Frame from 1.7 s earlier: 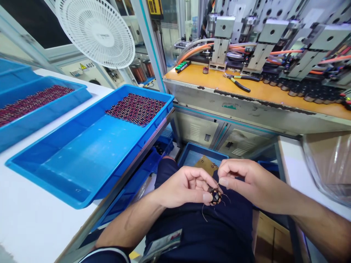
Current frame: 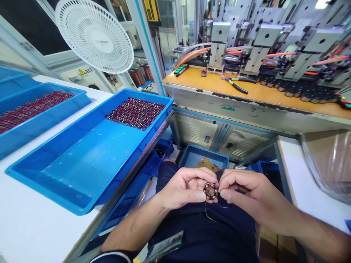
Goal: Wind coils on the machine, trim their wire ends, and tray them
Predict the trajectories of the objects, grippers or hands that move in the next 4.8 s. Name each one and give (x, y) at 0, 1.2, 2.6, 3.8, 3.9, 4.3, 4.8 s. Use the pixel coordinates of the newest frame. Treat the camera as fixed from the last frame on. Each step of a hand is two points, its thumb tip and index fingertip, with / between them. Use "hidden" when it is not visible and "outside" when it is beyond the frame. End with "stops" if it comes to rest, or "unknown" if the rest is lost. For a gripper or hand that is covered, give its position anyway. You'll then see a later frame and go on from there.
copper-wound stator coil: (211, 191) (210, 203) (219, 192) (220, 184) (220, 184) (217, 185) (221, 194)
left hand: (208, 199)/(216, 182) (203, 208)/(217, 197) (210, 222)/(196, 198) (221, 196)/(219, 179) (220, 196)/(219, 180) (217, 195)/(217, 181) (213, 185)/(225, 193)
right hand: (219, 192)/(223, 202) (229, 206)/(219, 209) (233, 189)/(229, 195) (228, 181)/(225, 190) (227, 181)/(224, 190) (227, 181)/(224, 186) (234, 196)/(228, 199)

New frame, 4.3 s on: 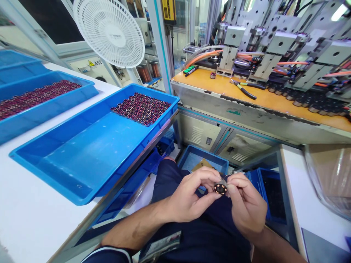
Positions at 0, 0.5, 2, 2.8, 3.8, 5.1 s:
copper-wound stator coil: (220, 188) (225, 198) (228, 189) (225, 170) (232, 172) (223, 176)
left hand: (219, 198)/(221, 184) (218, 187)/(228, 197) (222, 170)/(231, 194) (226, 183)/(226, 165) (235, 194)/(233, 165) (223, 183)/(233, 176)
right hand: (230, 185)/(227, 189) (239, 200)/(232, 203) (241, 187)/(238, 190) (234, 176)/(235, 188) (234, 176)/(237, 170) (234, 175)/(234, 182)

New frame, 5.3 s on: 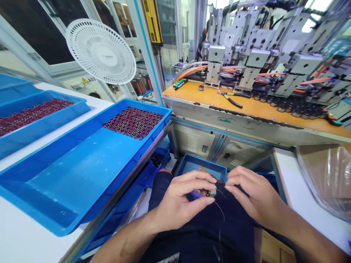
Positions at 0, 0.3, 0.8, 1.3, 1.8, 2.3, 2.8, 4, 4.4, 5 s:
copper-wound stator coil: (211, 192) (211, 190) (212, 189) (206, 185) (180, 172) (163, 170) (173, 183) (190, 189) (193, 186) (192, 186)
green and black cutting pliers: (230, 98) (230, 98) (230, 98) (230, 98) (230, 98) (226, 97) (228, 166) (214, 210) (212, 212) (211, 212)
left hand: (214, 201)/(218, 191) (213, 198)/(219, 186) (212, 197)/(219, 188) (204, 194)/(211, 190) (182, 180)/(185, 174) (166, 173)/(167, 166) (177, 188)/(178, 180) (192, 195)/(196, 187) (193, 191)/(197, 183) (192, 191)/(197, 184)
right hand: (230, 187)/(229, 189) (224, 200)/(220, 201) (217, 192)/(218, 196) (208, 185)/(211, 194) (226, 111)/(229, 104) (222, 101)/(231, 99) (229, 173)/(223, 155) (215, 225)/(206, 200) (214, 230)/(203, 207) (217, 242)/(206, 205)

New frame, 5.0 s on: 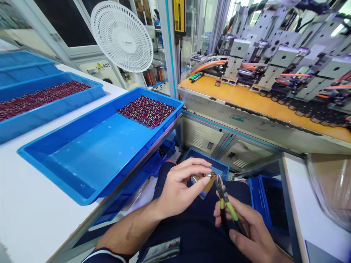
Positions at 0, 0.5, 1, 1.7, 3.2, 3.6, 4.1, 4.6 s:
copper-wound stator coil: (208, 175) (208, 176) (209, 178) (210, 180) (198, 173) (200, 172) (199, 170) (202, 172)
green and black cutting pliers: (225, 202) (225, 203) (230, 199) (230, 203) (229, 195) (228, 194) (227, 193) (225, 192)
left hand: (208, 180)/(215, 174) (208, 180)/(214, 174) (209, 188)/(206, 178) (209, 191)/(205, 169) (195, 175)/(197, 157) (197, 173)/(197, 157) (197, 170)/(197, 156) (200, 176)/(195, 158)
right hand: (229, 229)/(221, 195) (226, 219)/(217, 194) (233, 219)/(223, 193) (238, 230)/(231, 198) (231, 213)/(223, 191) (229, 213)/(223, 191) (228, 212)/(220, 190) (226, 209)/(218, 189)

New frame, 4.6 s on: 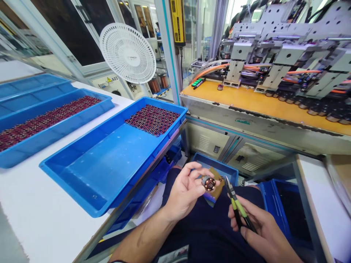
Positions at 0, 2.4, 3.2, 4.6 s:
green and black cutting pliers: (235, 203) (244, 93) (243, 94) (252, 102)
red-wound stator coil: (220, 88) hidden (231, 76) (231, 202)
left hand: (207, 188)/(201, 168) (157, 129)/(157, 122) (228, 87)/(225, 76) (229, 216)/(231, 180)
right hand: (238, 222)/(227, 198) (245, 97)/(250, 96) (242, 98)/(247, 97) (248, 228)/(249, 215)

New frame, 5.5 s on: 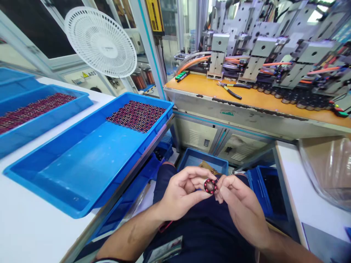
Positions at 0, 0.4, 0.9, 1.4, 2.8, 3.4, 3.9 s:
red-wound stator coil: (211, 186) (212, 190) (214, 194) (217, 199) (210, 196) (209, 198) (209, 194)
left hand: (210, 197)/(210, 177) (214, 201)/(215, 184) (214, 205)/(217, 189) (217, 213)/(221, 193) (213, 215)/(216, 192) (207, 217)/(215, 192) (209, 211)/(216, 188)
right hand: (222, 187)/(222, 197) (219, 185)/(223, 198) (225, 185)/(232, 200) (216, 181)/(223, 190) (220, 195)/(220, 204) (221, 202)/(215, 197) (224, 194)/(215, 196)

